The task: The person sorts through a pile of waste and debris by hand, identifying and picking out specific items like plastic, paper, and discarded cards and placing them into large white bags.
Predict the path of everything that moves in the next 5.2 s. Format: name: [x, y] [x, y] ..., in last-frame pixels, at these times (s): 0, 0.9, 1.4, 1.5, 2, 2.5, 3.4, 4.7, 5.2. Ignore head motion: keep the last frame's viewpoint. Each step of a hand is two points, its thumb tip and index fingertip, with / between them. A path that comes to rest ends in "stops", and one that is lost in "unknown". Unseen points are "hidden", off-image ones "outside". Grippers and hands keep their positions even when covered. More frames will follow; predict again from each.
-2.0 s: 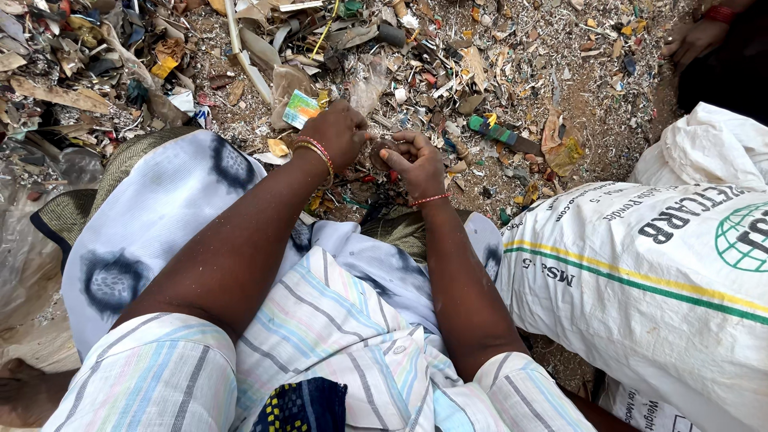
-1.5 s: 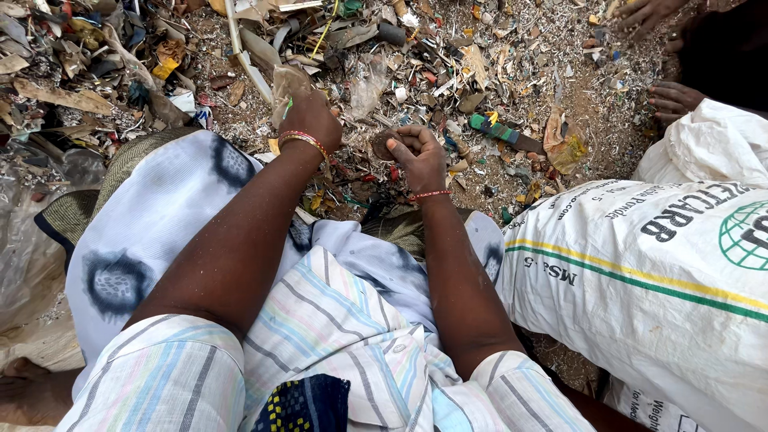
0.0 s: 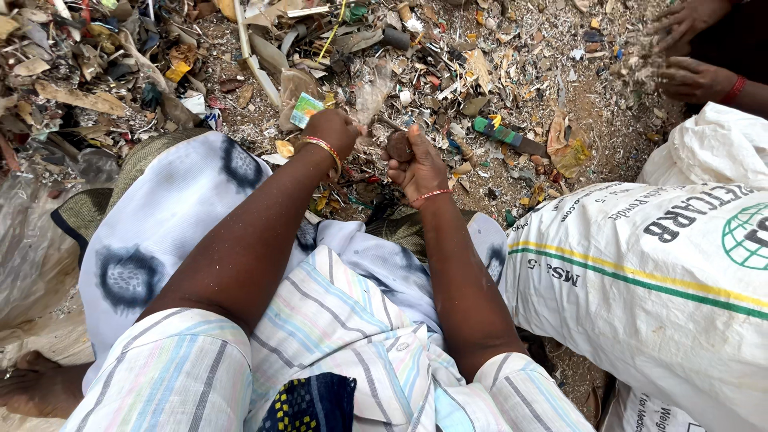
round rusty brown disc: [400, 146] [378, 141] [382, 139] [383, 141] [397, 154] [474, 147] [310, 94] [91, 97] [91, 97]
colorful printed card: [306, 110] [306, 110] [306, 110] [306, 110] [306, 110] [306, 110] [306, 110] [338, 119] [374, 102]
crumpled beige plastic wrapper: [295, 89] [295, 89] [295, 89] [295, 89] [295, 89] [295, 89] [295, 89] [332, 95] [348, 110]
left hand: [362, 129]/[351, 131] [380, 128]/[378, 124] [398, 159]/[399, 132] [395, 159]/[390, 146] [390, 149]/[386, 147] [360, 149]/[356, 146] [375, 182]/[365, 172] [317, 106]/[306, 77] [354, 136]/[331, 97]
right hand: [416, 127]/[397, 138] [403, 137]/[391, 138] [403, 146]/[405, 134] [406, 146]/[408, 134] [430, 137]/[427, 131] [507, 147]/[501, 143] [297, 80]/[307, 69] [349, 125]/[336, 108] [379, 135]/[368, 89]

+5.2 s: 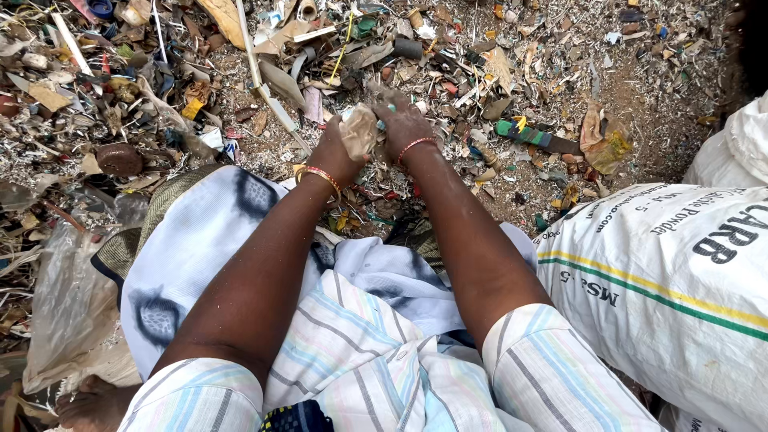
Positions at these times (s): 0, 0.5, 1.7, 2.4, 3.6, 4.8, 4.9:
colorful printed card: [383, 120] [415, 142] [424, 159] [456, 156] hidden [423, 180] [420, 182]
crumpled beige plastic wrapper: [358, 131] [339, 116] [363, 124] [365, 171] [367, 124] [411, 139] [412, 145]
left hand: [364, 158]/[338, 122] [337, 125]/[316, 117] [349, 126]/[342, 128] [360, 172]/[325, 137] [368, 142]/[339, 107] [401, 149]/[385, 125] [404, 155]/[392, 131]
right hand: [391, 151]/[375, 108] [407, 154]/[412, 132] [412, 164]/[422, 150] [449, 127]/[462, 120] [411, 113]/[399, 91] [422, 139]/[413, 147] [432, 128]/[414, 138]

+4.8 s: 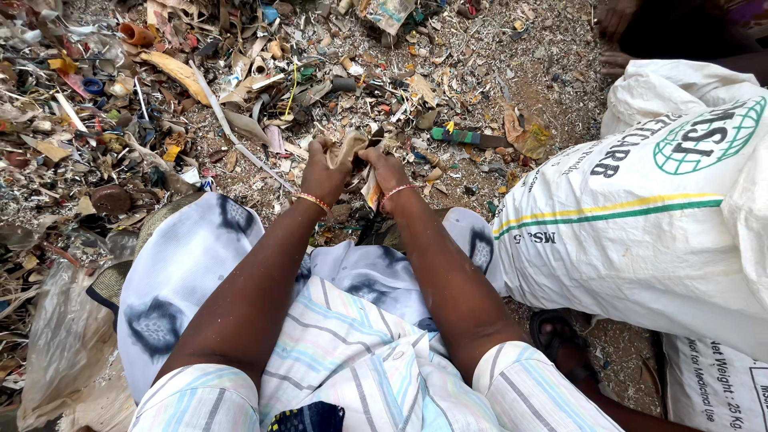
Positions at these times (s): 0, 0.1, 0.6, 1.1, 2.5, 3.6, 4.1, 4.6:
colorful printed card: [372, 188] [370, 190] [364, 177] [346, 166] [299, 134] [310, 142] stops
crumpled beige plastic wrapper: [348, 149] [350, 153] [361, 144] [342, 134] [297, 119] stops
left hand: [347, 163]/[329, 146] [351, 169]/[336, 150] [373, 194]/[359, 151] [364, 180]/[352, 155] [315, 139]/[305, 129] [326, 151]/[310, 141] stops
right hand: [362, 151]/[359, 161] [369, 140]/[357, 153] [374, 136]/[357, 161] [370, 132]/[340, 139] [357, 184]/[341, 179] [394, 215]/[413, 178] [387, 186]/[378, 173] [361, 202]/[353, 190]

